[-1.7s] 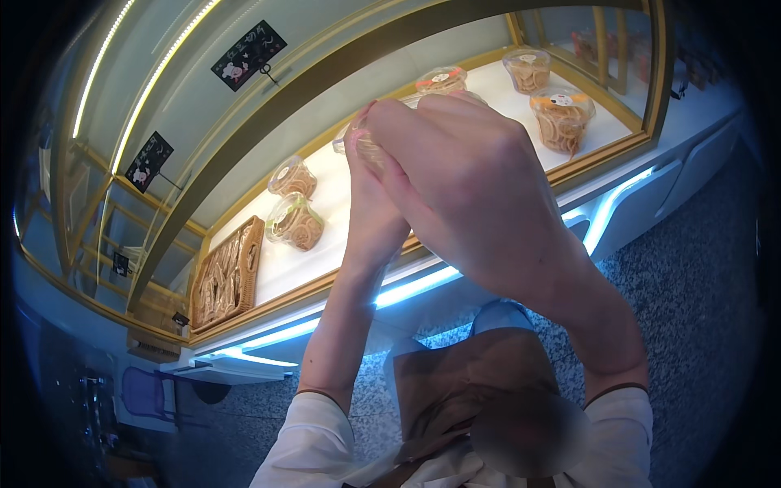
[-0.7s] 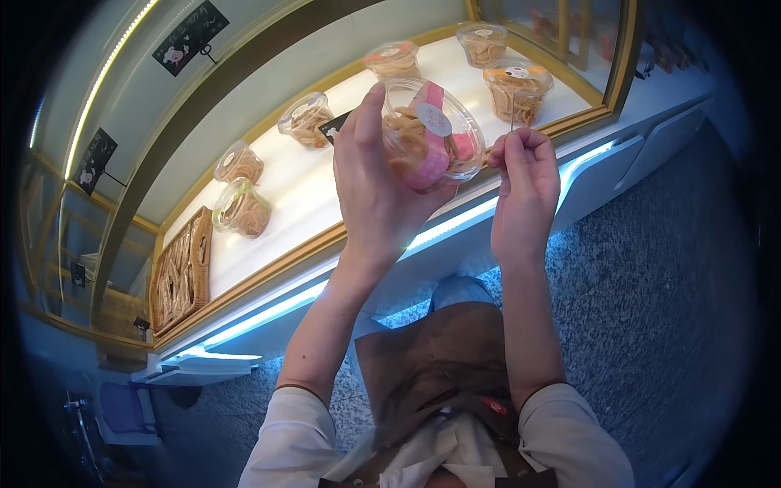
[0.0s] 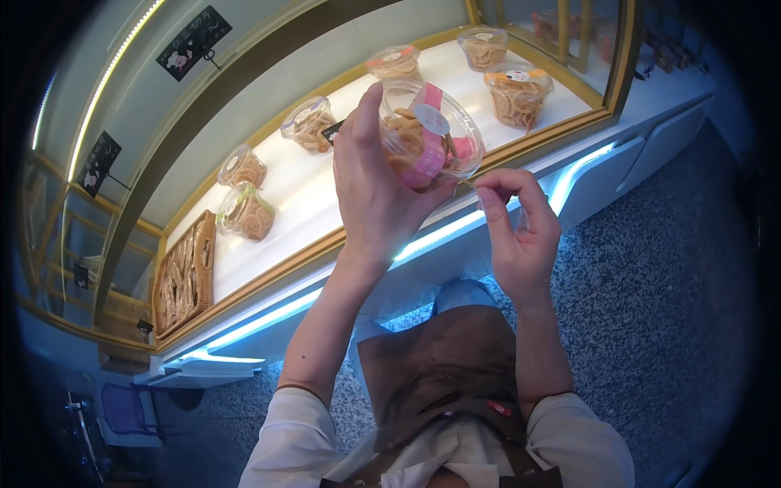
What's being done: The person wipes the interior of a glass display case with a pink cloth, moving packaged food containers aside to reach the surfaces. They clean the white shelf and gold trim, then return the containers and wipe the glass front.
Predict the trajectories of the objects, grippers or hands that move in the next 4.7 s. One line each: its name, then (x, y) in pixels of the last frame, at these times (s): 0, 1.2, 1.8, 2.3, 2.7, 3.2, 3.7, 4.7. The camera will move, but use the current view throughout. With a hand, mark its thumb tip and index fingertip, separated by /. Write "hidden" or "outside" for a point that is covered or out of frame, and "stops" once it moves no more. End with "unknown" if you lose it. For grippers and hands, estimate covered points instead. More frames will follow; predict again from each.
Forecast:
clear cookie tub with pink label: (425, 134) (425, 142) (387, 156) (359, 141) (350, 144) (356, 144) (384, 156) (363, 149)
wooden toothpick: (467, 182) (474, 184) hidden hidden hidden hidden (379, 122) hidden
left hand: (445, 178)/(379, 88) (450, 183)/(374, 93) (423, 170)/(367, 106) (430, 150)/(372, 84) (416, 160)/(362, 94) (412, 157)/(360, 101) (409, 161)/(359, 102) (407, 159)/(353, 101)
right hand: (481, 191)/(483, 183) (483, 200)/(486, 194) (417, 129)/(414, 106) (397, 133)/(390, 107) (383, 141)/(373, 111) (376, 124)/(374, 107) (413, 104)/(408, 96) (377, 104)/(379, 91)

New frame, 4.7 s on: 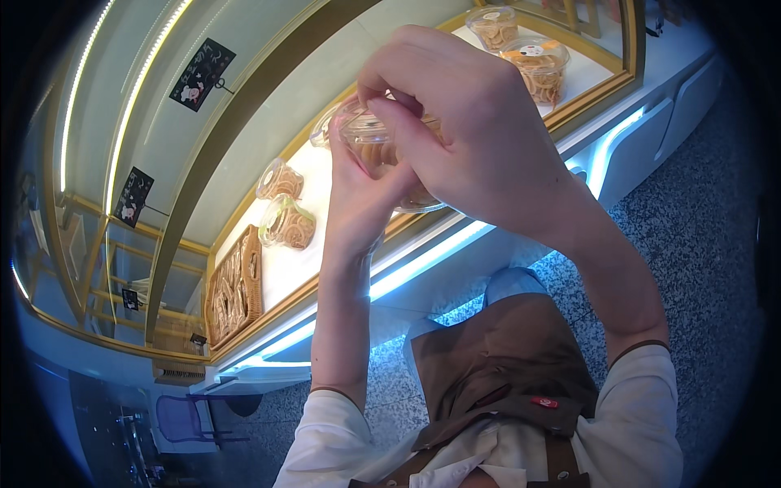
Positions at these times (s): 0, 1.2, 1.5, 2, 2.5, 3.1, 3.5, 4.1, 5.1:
clear cookie tub with pink label: (384, 149) (371, 184) (376, 179) (373, 190) (379, 183) (362, 181) (366, 183) (384, 182) (422, 204)
wooden toothpick: hidden (452, 109) (422, 112) (435, 127) (423, 126) (398, 119) (404, 124) hidden hidden
left hand: (428, 153)/(369, 104) (330, 215)/(360, 146) (335, 221)/(364, 156) (373, 273)/(359, 169) (413, 238)/(324, 140) (361, 230)/(321, 135) (391, 235)/(315, 137) (450, 237)/(302, 154) (484, 214)/(350, 203)
right hand: (379, 105)/(377, 92) (487, 98)/(481, 100) (456, 108)/(450, 105) (474, 123)/(470, 120) (455, 131)/(453, 130) (420, 106)/(426, 105) (435, 122)/(434, 122) (473, 133)/(475, 130) (506, 120)/(506, 117)

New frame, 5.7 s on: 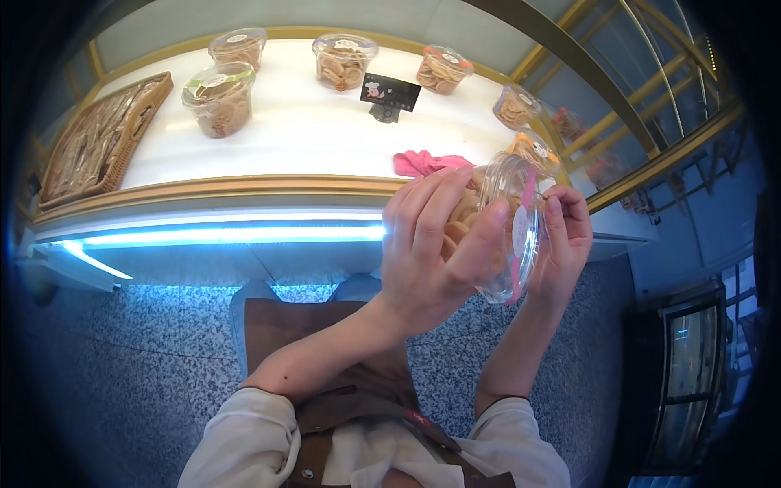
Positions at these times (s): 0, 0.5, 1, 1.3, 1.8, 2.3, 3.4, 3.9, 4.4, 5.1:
clear cookie tub with pink label: (498, 226) (494, 225) (504, 234) (498, 245) (483, 214) (471, 195) (479, 180) (483, 185) (486, 186) (481, 282)
wooden toothpick: hidden hidden hidden hidden (551, 188) (505, 189) (509, 205) hidden hidden (653, 284)
left hand: (497, 243)/(508, 208) (503, 249)/(493, 200) (498, 298)/(464, 195) (506, 307)/(462, 175) (500, 273)/(434, 150) (487, 240)/(433, 136) (501, 208)/(438, 126) (510, 223)/(434, 132) (508, 235)/(420, 135) (496, 339)/(436, 205)
right hand: (552, 196)/(552, 190) (546, 194)/(546, 190) (550, 186)/(546, 188) (535, 183)/(530, 184) (567, 196)/(567, 194) (515, 206)/(522, 201) (521, 220)/(529, 222) (528, 220)/(533, 220) (553, 216)/(549, 210) (628, 296)/(601, 272)

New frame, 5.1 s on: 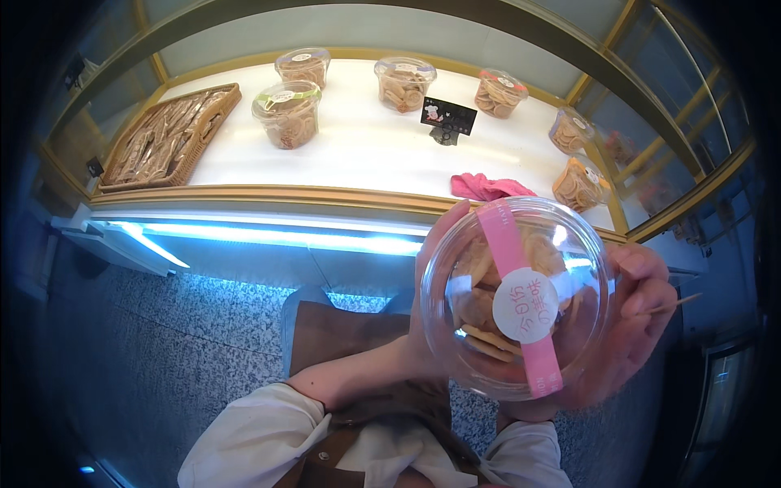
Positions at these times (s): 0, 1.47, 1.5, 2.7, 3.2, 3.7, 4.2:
clear cookie tub with pink label: (517, 299) (457, 208) (456, 208) (464, 206) (467, 203) (402, 185) (370, 115)
wooden toothpick: (674, 304) (457, 173) (456, 172) (454, 164) (455, 162) (534, 181) (524, 216)
left hand: (527, 356)/(481, 223) (498, 249)/(441, 154) (497, 248)/(443, 153) (496, 247)/(441, 146) (493, 246)/(439, 146) (434, 217)/(372, 149) (387, 119)/(343, 104)
right hand: (647, 315)/(626, 291) (483, 185)/(481, 172) (483, 180)/(480, 167) (471, 155)/(467, 140) (476, 148)/(470, 134) (568, 195)/(547, 196) (543, 235)/(530, 233)

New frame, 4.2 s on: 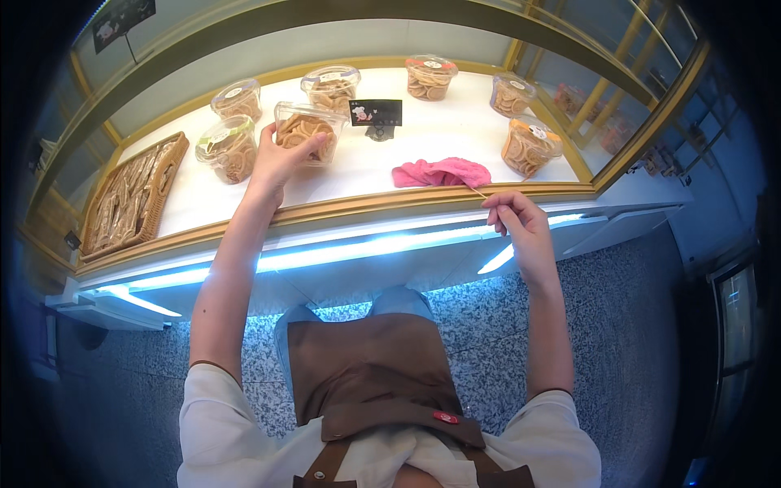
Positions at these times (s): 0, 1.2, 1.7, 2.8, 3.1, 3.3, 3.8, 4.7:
wooden toothpick: (476, 192) hidden (564, 147) (549, 155) (544, 158) (458, 199) hidden hidden
pink cloth: (442, 173) (442, 173) (442, 173) (442, 173) (442, 173) (442, 173) (430, 175) (491, 164)
left hand: (322, 132)/(284, 126) (378, 126)/(378, 78) (438, 81)/(421, 51) (557, 132)/(536, 87) (508, 184)/(503, 192) (473, 193)/(490, 193) (326, 163)/(332, 169) (267, 163)/(290, 173)
right hand: (500, 206)/(485, 207) (555, 163)/(556, 157) (551, 160)/(553, 157) (566, 162)/(565, 152) (550, 178)/(541, 168) (472, 212)/(466, 205) (434, 180)/(438, 164) (504, 168)/(500, 156)

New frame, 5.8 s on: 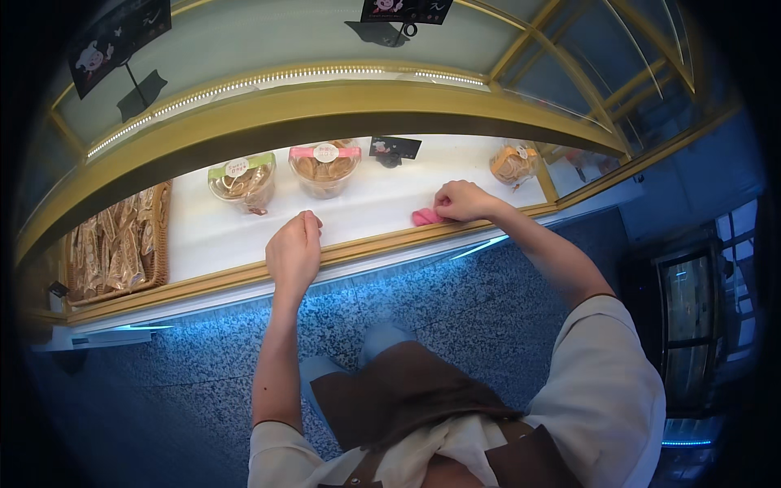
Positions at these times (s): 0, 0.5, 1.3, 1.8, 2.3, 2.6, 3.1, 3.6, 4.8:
pink cloth: (428, 216) (437, 262) (379, 214) (399, 219) (414, 311) (533, 249) (265, 357) (420, 215) hidden
left hand: (309, 213)/(317, 229) (232, 363)/(261, 355) (361, 457)/(384, 448) (358, 472)/(382, 464) (348, 486)/(371, 478) (354, 486)/(378, 480) outside outside/(391, 487) outside
right hand: (437, 212)/(442, 213) (432, 232)/(430, 241) (368, 229)/(374, 232) (388, 228)/(385, 213) (437, 312)/(433, 314) (532, 227)/(528, 228) (293, 338)/(284, 342) (448, 180)/(434, 176) (443, 216)/(444, 216)

